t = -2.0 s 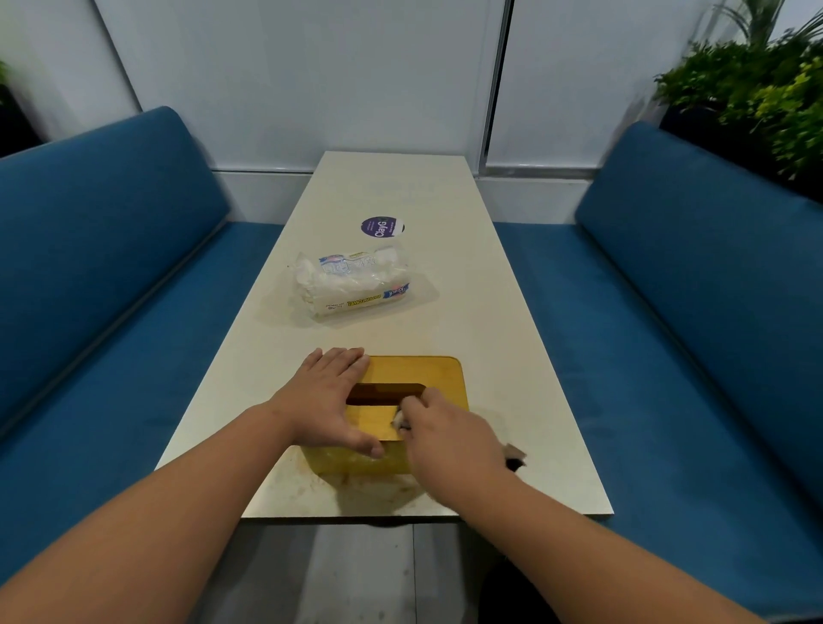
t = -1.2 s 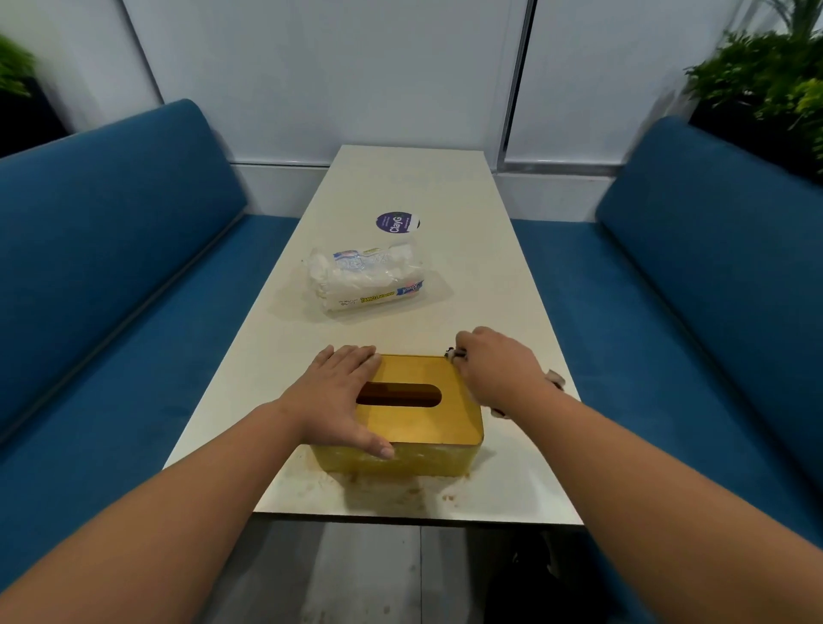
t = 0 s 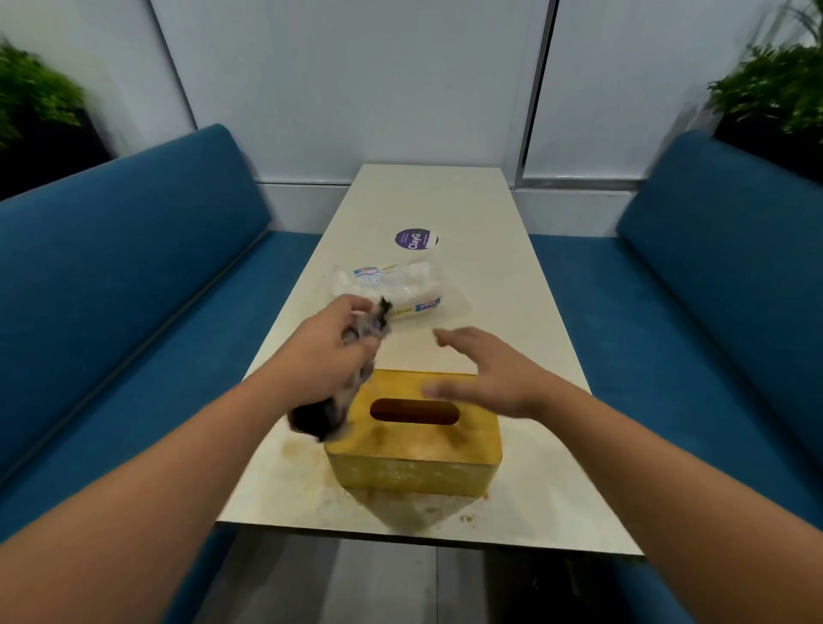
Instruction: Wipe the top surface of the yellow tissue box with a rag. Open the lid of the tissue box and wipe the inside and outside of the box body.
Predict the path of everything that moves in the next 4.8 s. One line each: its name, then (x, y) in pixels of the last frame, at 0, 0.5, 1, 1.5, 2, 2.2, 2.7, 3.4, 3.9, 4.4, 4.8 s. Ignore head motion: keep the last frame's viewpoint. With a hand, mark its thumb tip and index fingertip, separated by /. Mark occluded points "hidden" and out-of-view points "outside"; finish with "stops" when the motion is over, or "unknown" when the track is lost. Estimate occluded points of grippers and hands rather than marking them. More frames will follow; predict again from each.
slotted wooden tissue box lid: (414, 414) (414, 414) (414, 414) (414, 414) (414, 414) (414, 414) (414, 414) (409, 413) (492, 372) (552, 464) (549, 462)
gray and black rag: (342, 378) (376, 436) (358, 425) (331, 379) (361, 375) (431, 388) (398, 383) (307, 470) (307, 462) (310, 464) (303, 469)
left hand: (380, 336)/(385, 313) (382, 437)/(400, 437) (363, 423)/(384, 418) (332, 376)/(347, 376) (370, 375)/(377, 373) (433, 386)/(447, 383) (403, 380)/(413, 378) (321, 425)/(324, 422) (325, 407)/(328, 408) (328, 410)/(329, 408) (306, 415)/(310, 418)
right hand: (419, 389)/(431, 331) (463, 481)/(443, 370) (463, 481)/(442, 371) (463, 479)/(442, 367) (466, 480)/(442, 369) (465, 482)/(439, 373) (465, 483)/(440, 371) (390, 468)/(400, 440) (440, 356)/(478, 353) (503, 424)/(533, 447) (495, 360)/(516, 365)

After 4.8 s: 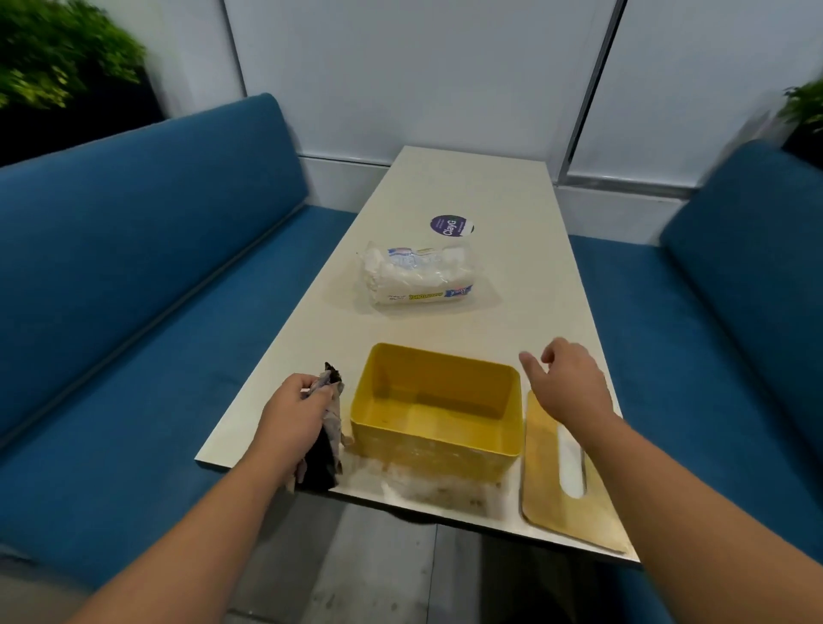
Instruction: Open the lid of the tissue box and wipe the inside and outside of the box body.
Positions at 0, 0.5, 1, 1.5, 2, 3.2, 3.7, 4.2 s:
yellow tissue box body: (437, 412) (430, 415) (427, 412) (412, 416) (414, 423) (417, 430) (420, 426) (420, 422)
gray and black rag: (324, 432) (376, 468) (371, 447) (374, 475) (374, 493) (414, 509) (395, 494) (422, 466)
left hand: (332, 382)/(335, 385) (351, 425)/(355, 428) (336, 412)/(343, 418) (335, 427)/(348, 434) (331, 448)/(349, 462) (368, 460)/(382, 462) (352, 453)/(363, 459) (391, 433)/(389, 434)
right hand: (523, 351)/(544, 359) (385, 424)/(390, 437) (384, 422)/(403, 443) (385, 419)/(401, 433) (385, 421)/(383, 427) (386, 422)/(402, 446) (412, 413)/(398, 417) (415, 424)/(415, 449)

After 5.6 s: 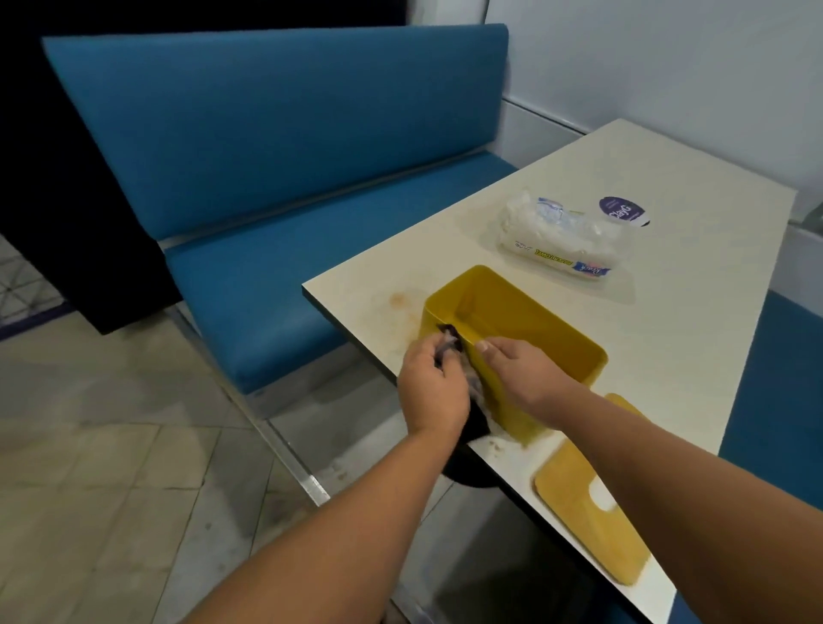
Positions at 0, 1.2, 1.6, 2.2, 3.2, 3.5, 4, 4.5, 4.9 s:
gray and black rag: (469, 386) (434, 387) (431, 397) (446, 412) (465, 414) (468, 416) (457, 425) (426, 402) (431, 405)
left hand: (448, 348)/(451, 336) (413, 338)/(422, 341) (410, 339)/(421, 344) (426, 356)/(436, 360) (458, 357)/(463, 355) (460, 360)/(465, 359) (454, 368)/(459, 367) (413, 345)/(425, 345) (416, 344)/(425, 350)
right hand: (478, 338)/(475, 363) (477, 342)/(473, 344) (470, 339)/(473, 343) stops

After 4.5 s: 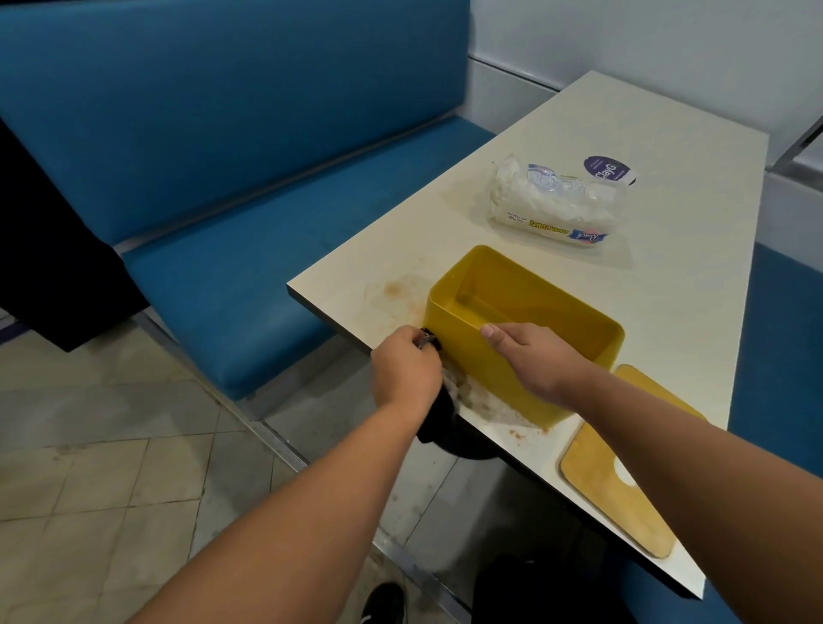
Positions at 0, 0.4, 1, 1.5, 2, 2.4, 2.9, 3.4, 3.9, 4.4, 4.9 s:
gray and black rag: (440, 398) (445, 399) (441, 401) (481, 421) (504, 433) (524, 444) (525, 442) (537, 471) (501, 436) (537, 434) (516, 430)
left hand: (419, 339)/(432, 337) (422, 338)/(432, 342) (437, 340)/(444, 341) (466, 357)/(468, 362) (493, 376)/(497, 380) (515, 384)/(515, 386) (518, 388)/(518, 394) (525, 414)/(531, 410) (488, 385)/(494, 391) (533, 381)/(535, 385) (501, 385)/(515, 373)
right hand: (484, 324)/(483, 323) (483, 325)/(481, 324) (486, 326)/(489, 328) (504, 342)/(565, 282) stops

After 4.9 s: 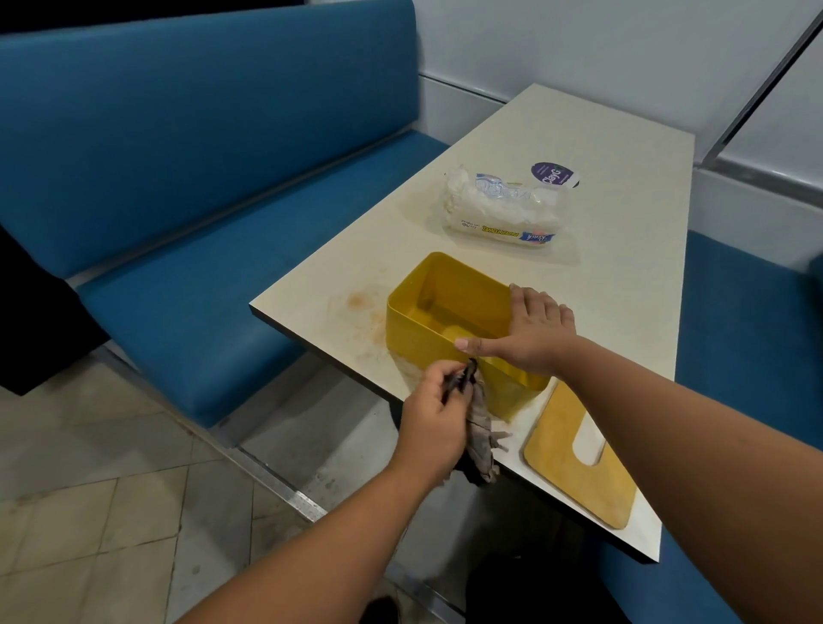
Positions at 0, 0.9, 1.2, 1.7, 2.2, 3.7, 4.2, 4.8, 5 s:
gray and black rag: (477, 423) (509, 425) (503, 414) (513, 401) (500, 416) (435, 382) (481, 418) (466, 401) (477, 424)
left hand: (461, 382)/(472, 370) (512, 382)/(497, 374) (501, 389)/(494, 385) (510, 389)/(504, 383) (496, 427)/(482, 416) (389, 335)/(402, 343) (432, 365)/(443, 371) (416, 359)/(428, 361) (434, 376)/(447, 376)

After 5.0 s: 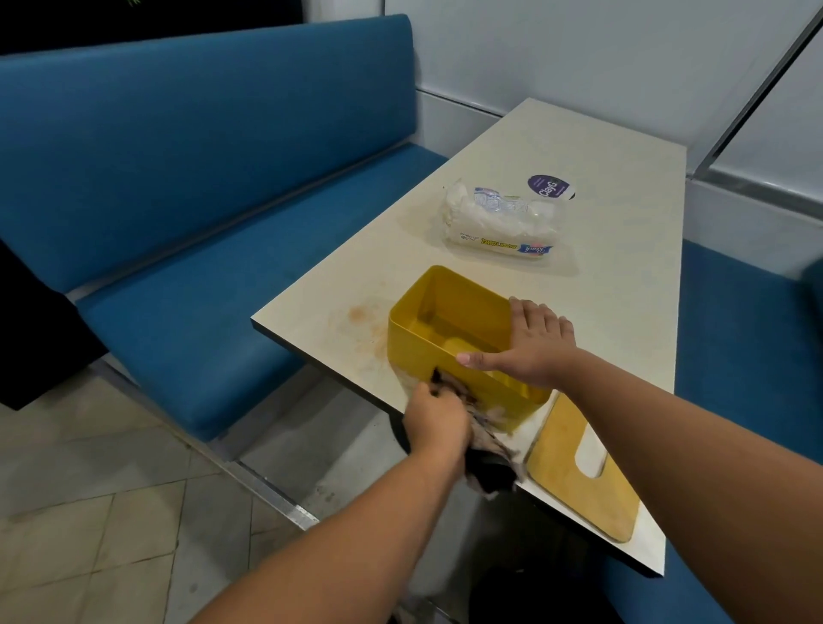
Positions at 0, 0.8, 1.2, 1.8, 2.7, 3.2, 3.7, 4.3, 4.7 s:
gray and black rag: (480, 437) (455, 406) (402, 386) (386, 356) (397, 451) (419, 395) stops
left hand: (437, 389)/(449, 390) (410, 353)/(423, 360) (367, 318)/(386, 344) (398, 305)/(390, 322) (386, 388)/(386, 399) (398, 345)/(404, 360) (390, 345)/(401, 354) (391, 348)/(402, 366) (391, 340)/(402, 349)
right hand: (463, 358)/(513, 295) (463, 358)/(514, 294) (466, 352)/(512, 295) (545, 334)/(561, 364) (433, 319)/(439, 338) (419, 346)/(423, 370) (420, 342)/(430, 368) (426, 346)/(427, 365) (417, 345)/(426, 366)

